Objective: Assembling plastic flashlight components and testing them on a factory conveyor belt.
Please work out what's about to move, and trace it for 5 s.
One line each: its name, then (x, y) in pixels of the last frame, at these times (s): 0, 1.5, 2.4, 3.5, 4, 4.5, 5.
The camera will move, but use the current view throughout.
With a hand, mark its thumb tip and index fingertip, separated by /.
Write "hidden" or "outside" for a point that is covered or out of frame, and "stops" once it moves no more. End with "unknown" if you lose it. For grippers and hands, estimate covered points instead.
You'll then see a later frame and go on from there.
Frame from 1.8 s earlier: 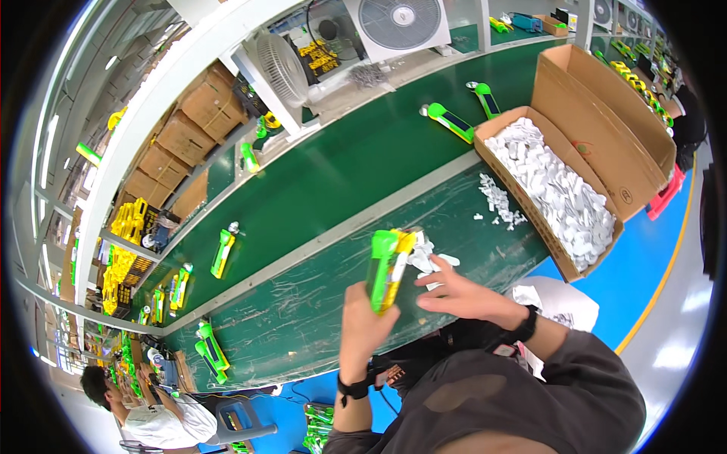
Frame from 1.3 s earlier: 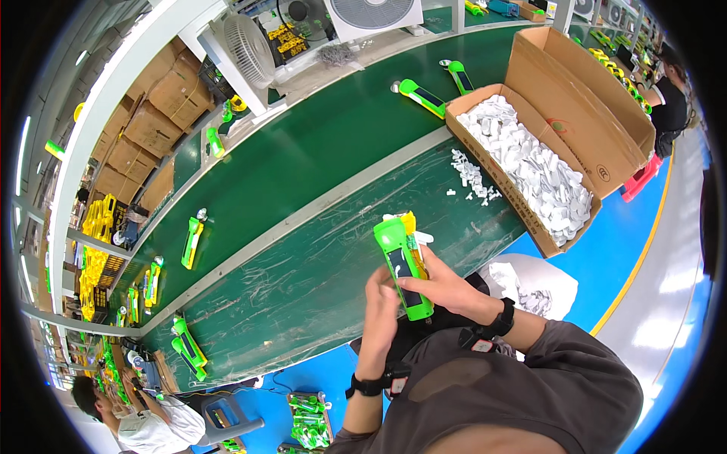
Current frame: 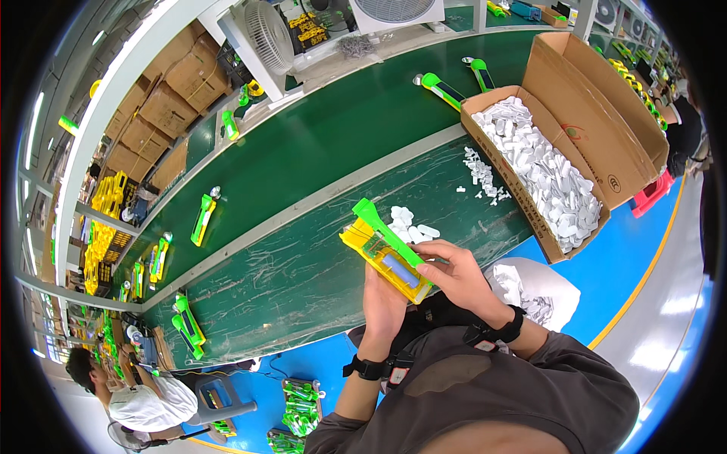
green and yellow flashlight: (386, 252) (353, 282) (377, 255) (382, 249) (390, 250) (389, 261) (416, 286)
white oval plastic cover: hidden (421, 214) (412, 236) (365, 249) (373, 250) (378, 264) (405, 286)
left hand: (367, 264)/(384, 242) (364, 288)/(350, 268) (400, 263)/(370, 245) (380, 253)/(373, 233) (369, 257)/(384, 237) (393, 263)/(386, 245) (424, 291)/(421, 268)
right hand: (422, 269)/(414, 248) (426, 215)/(424, 205) (413, 237)/(412, 233) (417, 274)/(413, 247) (417, 283)/(418, 253) (419, 290)/(421, 266) (416, 248)/(409, 250)

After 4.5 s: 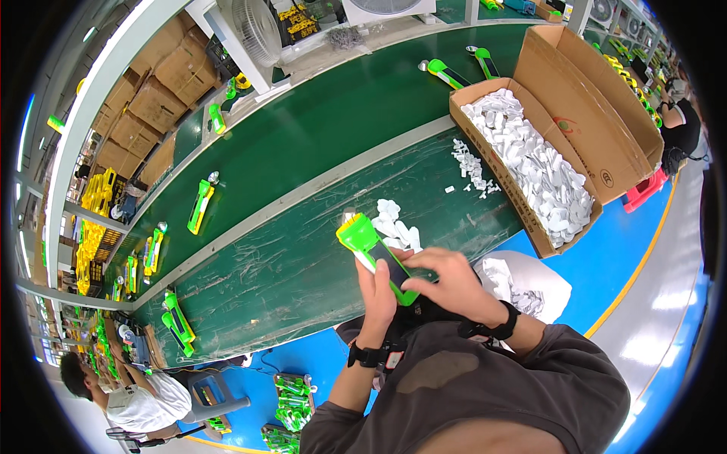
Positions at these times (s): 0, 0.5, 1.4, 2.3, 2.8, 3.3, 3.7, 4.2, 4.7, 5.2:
green and yellow flashlight: (376, 257) (404, 282) (366, 262) (403, 216) (404, 225) (424, 217) (424, 223) (422, 221) (408, 238) (393, 242)
white oval plastic cover: (365, 260) (392, 283) hidden hidden hidden hidden hidden hidden hidden hidden
small white switch button: (449, 190) (449, 190) hidden (433, 223) (425, 218) (428, 215) (431, 213) (435, 210) (416, 225) (404, 240)
left hand: (380, 258)/(373, 240) (412, 288)/(409, 264) (370, 281)/(366, 258) (423, 253)/(388, 207) (418, 262)/(384, 220) (427, 258)/(413, 210) (433, 260)/(413, 211) (439, 259)/(402, 207) (426, 273)/(395, 224) (408, 273)/(377, 226)
right hand: (407, 286)/(409, 263) (404, 243)/(397, 246) (432, 196)/(433, 196) (423, 229)/(425, 229) (417, 223)/(419, 223) (436, 209)/(435, 192) (423, 209)/(422, 196) (429, 216)/(422, 190) (413, 227)/(411, 210) (394, 231)/(387, 218)

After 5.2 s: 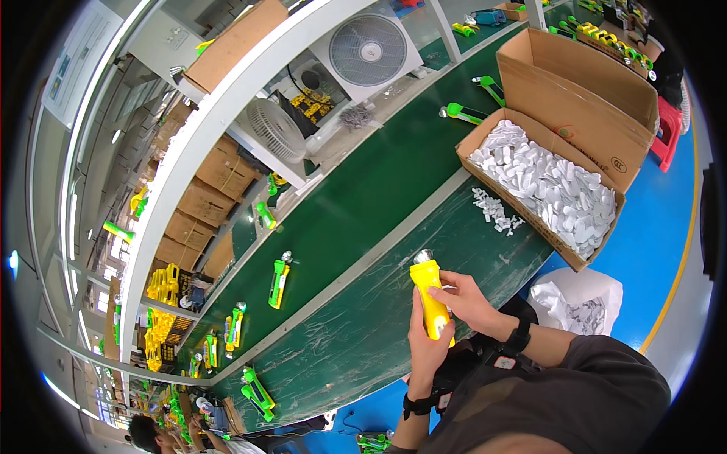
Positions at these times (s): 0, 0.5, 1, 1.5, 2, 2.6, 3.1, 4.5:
green and yellow flashlight: (433, 300) (414, 323) (424, 331) (438, 327) (444, 341) (438, 339) (446, 345) (450, 348)
small white switch button: (437, 297) (430, 310) (423, 323) (439, 319) (442, 336) hidden hidden hidden
left hand: (452, 322)/(417, 289) (437, 339)/(399, 315) (441, 351)/(409, 318) (456, 349)/(425, 316) (462, 340)/(413, 314) (457, 334)/(408, 313) (458, 341)/(421, 313) (460, 348)/(433, 311)
right hand: (431, 291)/(425, 280) (411, 314)/(405, 306) (433, 271)/(421, 278) (429, 278)/(421, 283) (427, 307)/(420, 309) (433, 319)/(426, 301) (440, 322)/(439, 308) (447, 325)/(450, 307)

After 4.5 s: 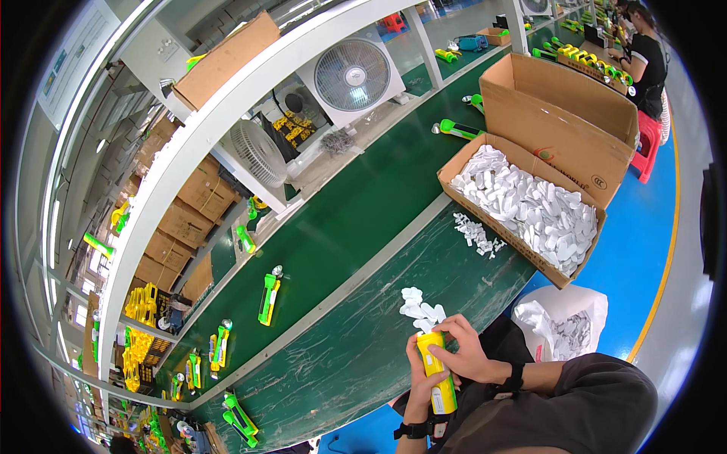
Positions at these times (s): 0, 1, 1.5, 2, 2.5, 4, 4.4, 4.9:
green and yellow flashlight: (437, 371) (443, 378) (438, 378) (428, 366) hidden (360, 345) (326, 297) (317, 254)
left hand: (447, 371)/(418, 335) (454, 374)/(416, 355) (456, 381)/(418, 363) (447, 373)/(407, 362) (439, 371)/(399, 363) (369, 336)/(327, 324) (337, 293)/(306, 280) (325, 253)/(309, 225)
right hand: (433, 349)/(435, 331) (441, 366)/(438, 349) (439, 372)/(435, 356) (443, 369)/(437, 362) (431, 379)/(427, 372) (451, 318)/(449, 295) (448, 313)/(450, 283) (440, 320)/(446, 289)

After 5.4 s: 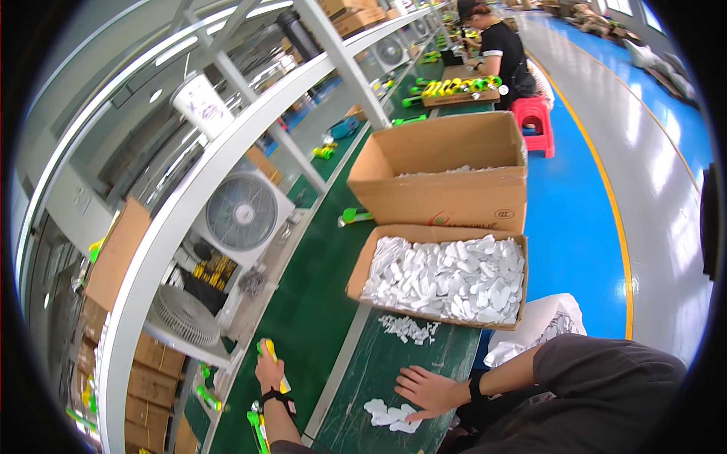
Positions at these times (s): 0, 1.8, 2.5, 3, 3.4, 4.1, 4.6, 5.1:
green and yellow flashlight: (258, 431) (270, 418) (304, 407) (310, 409) (308, 403) (315, 399) stops
left hand: (278, 363)/(261, 340) (279, 418)/(277, 421) (296, 413)/(306, 397) (305, 408)/(307, 397) (306, 408)/(308, 395) (320, 404)/(314, 395) (326, 400)/(316, 395) (325, 399)/(315, 394)
right hand: (406, 415)/(401, 384) (415, 416)/(406, 386) (415, 407)/(403, 381) (337, 410)/(322, 390) (332, 408)/(313, 393) (332, 395)/(324, 389) stops

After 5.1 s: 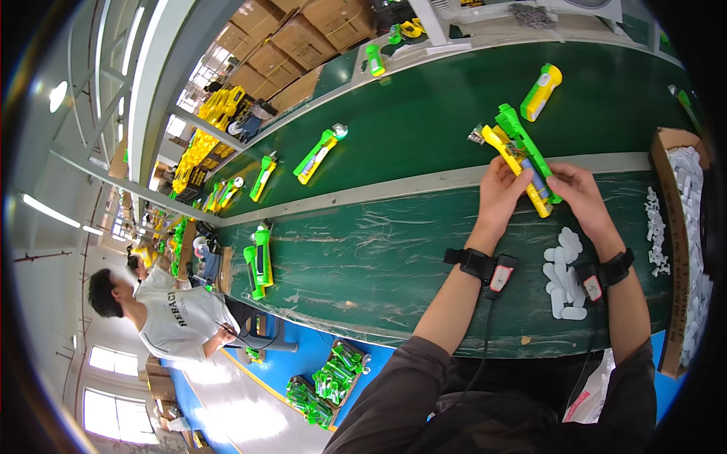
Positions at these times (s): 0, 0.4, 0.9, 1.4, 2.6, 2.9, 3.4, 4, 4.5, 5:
green and yellow flashlight: (519, 160) (510, 165) (504, 161) (511, 160) (509, 163) (507, 163) (500, 155) (505, 165) stops
white oval plastic cover: hidden hidden (567, 236) (565, 164) (519, 149) (504, 159) (493, 157) (490, 158) stops
left hand: (528, 172)/(518, 155) (521, 171)/(518, 159) (524, 168)/(515, 156) (531, 163)/(521, 154) (532, 179)/(519, 155) (535, 184)/(517, 148) (531, 172)/(510, 144) (495, 155)/(515, 146) (488, 154)/(510, 143) (485, 154)/(510, 144)
right hand: (549, 178)/(541, 167) (535, 195)/(525, 176) (579, 239)/(576, 222) (574, 171)/(557, 144) (526, 148)/(531, 142) (508, 156)/(515, 151) (503, 163)/(505, 157) (515, 170)/(516, 146) (511, 174)/(512, 151) (509, 174)/(513, 148)

